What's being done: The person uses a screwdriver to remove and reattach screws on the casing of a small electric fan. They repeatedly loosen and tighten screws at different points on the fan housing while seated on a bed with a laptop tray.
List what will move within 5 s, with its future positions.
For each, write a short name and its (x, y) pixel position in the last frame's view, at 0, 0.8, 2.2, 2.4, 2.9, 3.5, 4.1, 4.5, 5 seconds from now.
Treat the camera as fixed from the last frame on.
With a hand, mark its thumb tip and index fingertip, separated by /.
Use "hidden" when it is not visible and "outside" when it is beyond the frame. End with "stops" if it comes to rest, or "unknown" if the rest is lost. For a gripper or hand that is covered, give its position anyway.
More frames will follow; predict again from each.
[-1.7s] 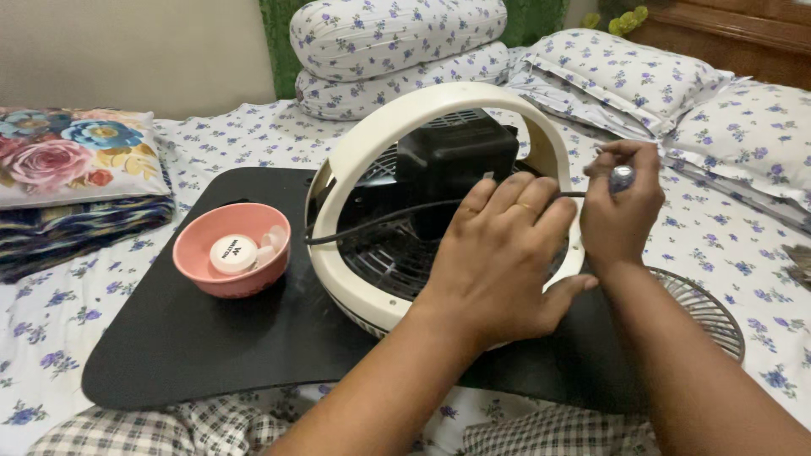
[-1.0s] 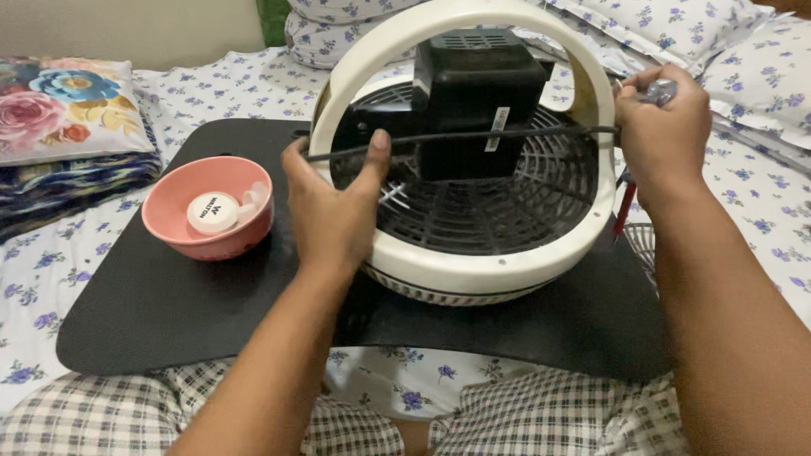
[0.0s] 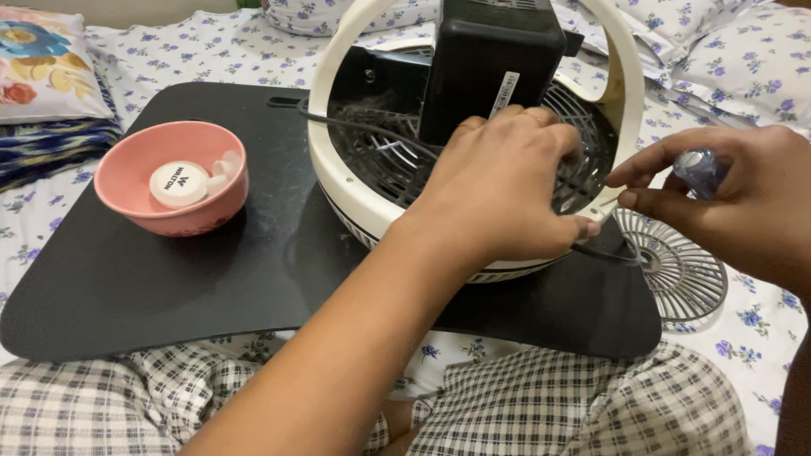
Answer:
red screwdriver with clear handle: (697, 177) (686, 190) (758, 109) (764, 113) (729, 129) (717, 118) (696, 104) (689, 110) (680, 98)
small metal screw: (610, 201) (600, 217) (599, 216) (599, 216) (599, 216) (599, 216) (599, 216) (597, 214) (593, 209)
left hand: (592, 226)/(570, 164) (586, 237)/(565, 207) (585, 251)/(577, 204) (584, 249)/(577, 206) (582, 248)/(575, 209) (581, 238)/(571, 201) (672, 175)/(649, 133) (663, 155)/(681, 156) (657, 136)/(665, 129)
right hand: (625, 198)/(617, 179) (606, 220)/(614, 207) outside outside outside outside/(809, 76) outside/(774, 92) outside/(789, 42) outside/(746, 24)

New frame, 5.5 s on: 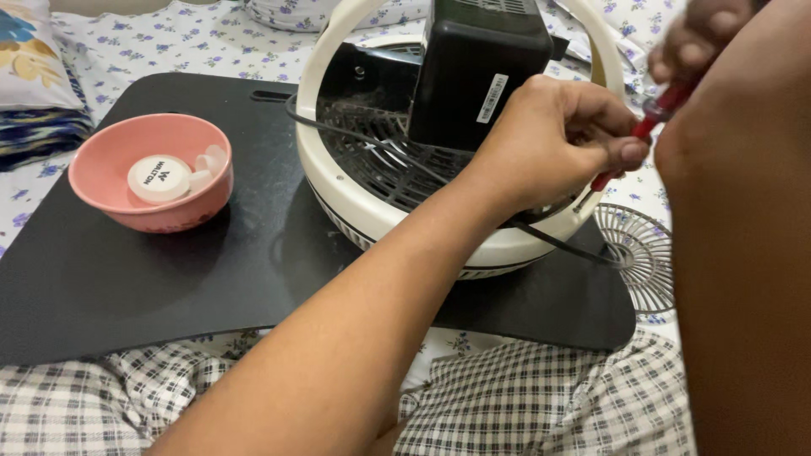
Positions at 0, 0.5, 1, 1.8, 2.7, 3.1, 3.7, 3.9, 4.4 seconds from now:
red screwdriver with clear handle: (664, 106) (673, 98) (653, 102) (674, 93) (665, 98) (676, 113) (670, 102) (651, 104) (669, 95)
small metal screw: (577, 208) (577, 212) (574, 217) (578, 214) hidden hidden (576, 210) (581, 212) (596, 219)
left hand: (638, 149)/(631, 136) (645, 159)/(638, 142) (630, 156)/(630, 149) (641, 171)/(623, 154) (623, 164)/(630, 162) (635, 183)/(615, 166) (630, 174)/(618, 162) (619, 164)/(625, 169) (635, 171)/(627, 171)
right hand: (762, 5)/(720, 37) outside/(751, 17) outside outside/(727, 39) outside/(735, 37) outside/(767, 43) outside/(747, 14) outside/(756, 35) outside/(729, 41)

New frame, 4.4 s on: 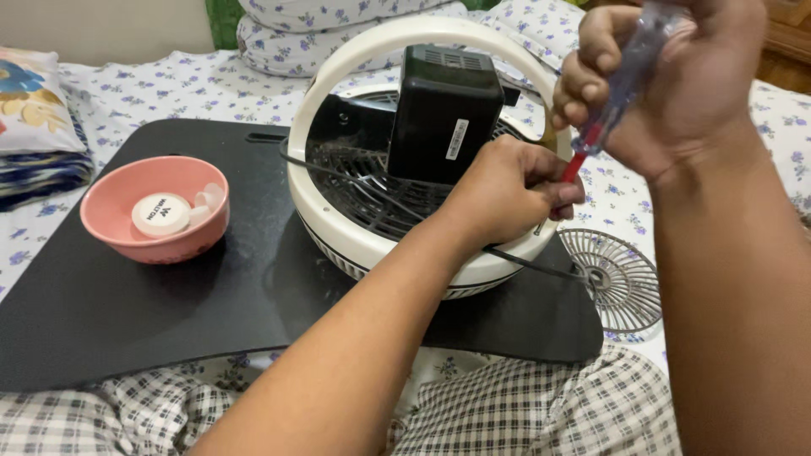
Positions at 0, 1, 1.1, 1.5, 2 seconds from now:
left hand: (581, 194)/(576, 194) (582, 184)/(580, 180) (578, 177)/(582, 181) (575, 180)/(580, 177) (566, 180)/(584, 186)
right hand: outside/(634, 90) outside/(639, 86) outside/(628, 72) outside/(642, 62) outside/(656, 60)

